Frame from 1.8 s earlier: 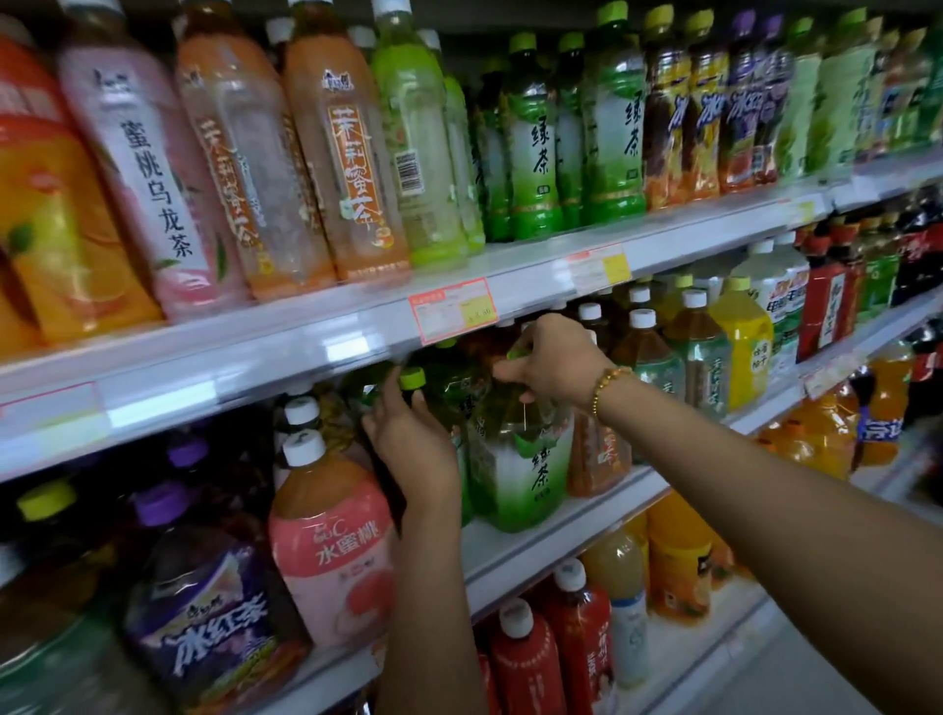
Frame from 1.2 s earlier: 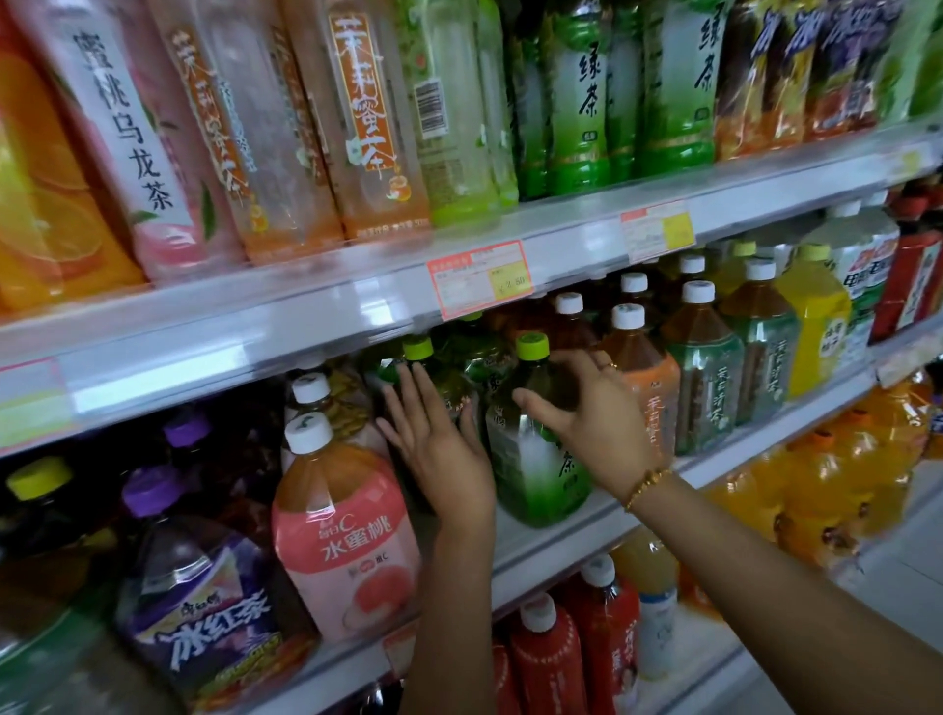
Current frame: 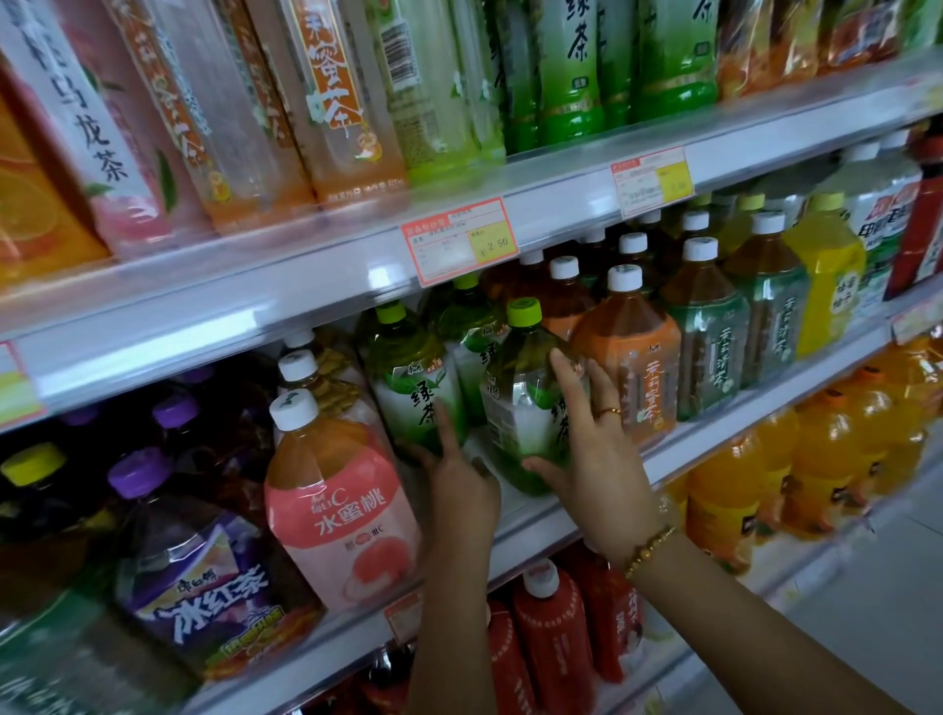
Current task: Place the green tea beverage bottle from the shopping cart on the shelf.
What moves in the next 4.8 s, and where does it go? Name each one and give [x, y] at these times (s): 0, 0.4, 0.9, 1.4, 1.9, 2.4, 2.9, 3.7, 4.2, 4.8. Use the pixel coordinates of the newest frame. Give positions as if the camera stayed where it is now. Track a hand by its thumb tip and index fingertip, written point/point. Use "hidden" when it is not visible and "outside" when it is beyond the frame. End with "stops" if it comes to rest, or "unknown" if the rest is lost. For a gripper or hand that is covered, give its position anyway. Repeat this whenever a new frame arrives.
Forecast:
green tea bottle with green cap: [530, 402] [526, 397] [500, 376] hidden hidden hidden hidden hidden [483, 348] [483, 348]
green tea bottle with green cap: hidden hidden hidden hidden hidden hidden outside outside [665, 427] [455, 417]
green tea bottle with green cap: hidden hidden hidden outside outside outside outside outside [921, 390] [563, 396]
left hand: [476, 454]/[433, 396] [459, 450]/[423, 375] [507, 434]/[466, 384] outside outside outside outside outside [710, 457]/[592, 342] [499, 430]/[413, 400]
right hand: [525, 459]/[559, 348] [542, 461]/[540, 354] [538, 441]/[508, 362] outside unknown

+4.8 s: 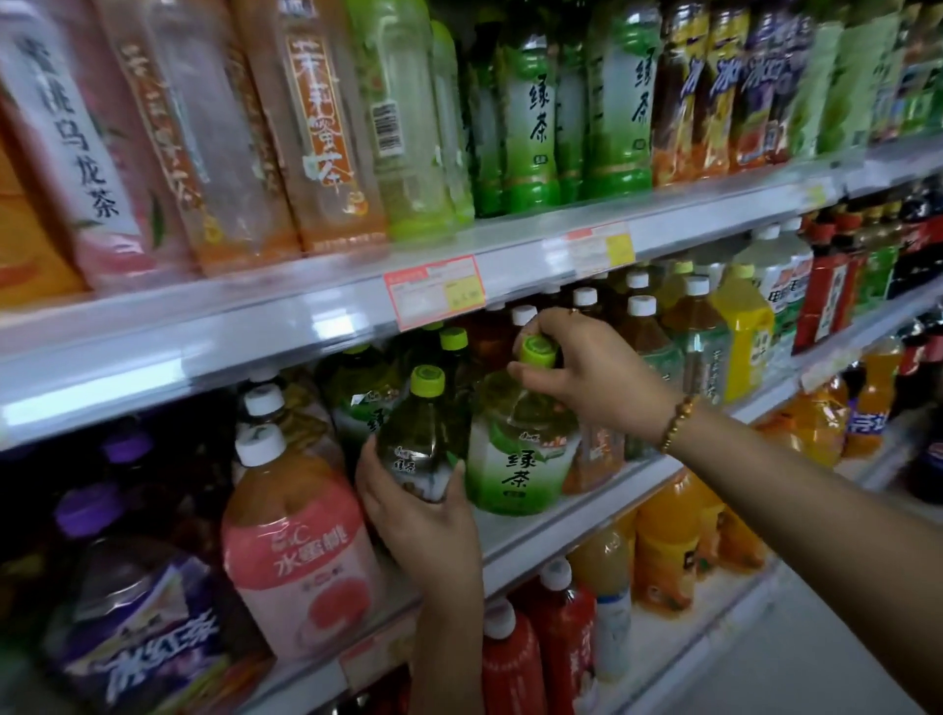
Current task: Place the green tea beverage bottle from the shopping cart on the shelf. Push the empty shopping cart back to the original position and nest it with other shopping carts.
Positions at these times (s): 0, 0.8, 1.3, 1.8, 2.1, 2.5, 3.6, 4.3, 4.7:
green tea bottle with green cap: [421, 454] [406, 451] [405, 458] [398, 452] [393, 451] [388, 447] [424, 473] hidden hidden
green tea bottle with green cap: [523, 435] [503, 443] [506, 451] [506, 451] [504, 442] [504, 439] [514, 454] hidden hidden
left hand: [463, 467]/[380, 437] [419, 504]/[392, 433] [414, 508]/[370, 449] [404, 513]/[344, 450] [441, 551]/[417, 462] [437, 523]/[416, 448] [620, 574]/[603, 532] outside unknown
right hand: [503, 362]/[518, 351] [508, 488]/[485, 380] [414, 454]/[396, 370] [409, 471]/[398, 386] [510, 459]/[506, 401] [517, 514]/[558, 416] [750, 545]/[752, 526] outside unknown

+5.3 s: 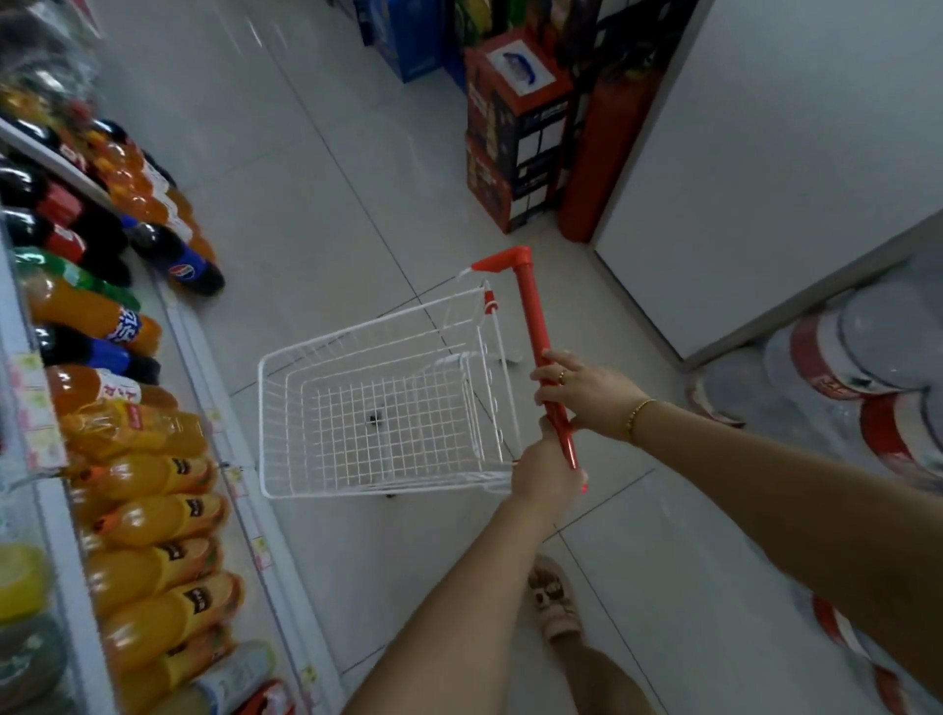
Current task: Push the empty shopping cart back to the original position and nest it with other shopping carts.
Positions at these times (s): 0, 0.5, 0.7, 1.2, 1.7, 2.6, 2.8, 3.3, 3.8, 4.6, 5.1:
white wire shopping cart with red handle: [395, 405] [464, 386] [513, 419] [676, 670] outside outside hidden hidden hidden hidden hidden
left hand: [581, 473]/[552, 420] [377, 524]/[421, 504] [369, 503]/[389, 467] [486, 678]/[476, 646] outside outside outside outside outside outside outside
right hand: [565, 426]/[532, 398] [548, 511]/[522, 483] [545, 606]/[539, 585] outside outside outside outside unknown

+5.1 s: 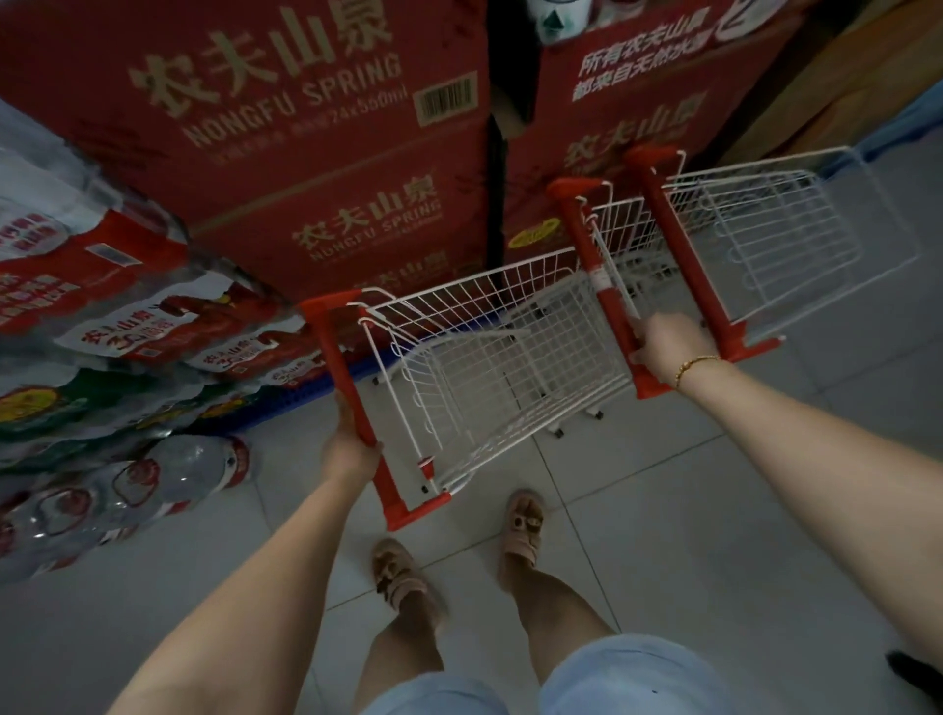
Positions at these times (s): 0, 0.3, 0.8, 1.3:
white wire shopping cart with red handle: [494, 361] [520, 351] [597, 305] [595, 296]
left hand: [375, 439]/[333, 387] [415, 415]/[375, 361] [534, 363]/[493, 308] [534, 360]/[503, 310]
right hand: [634, 357]/[638, 335] [641, 356]/[641, 345] [647, 343]/[639, 340] [653, 349]/[644, 344]

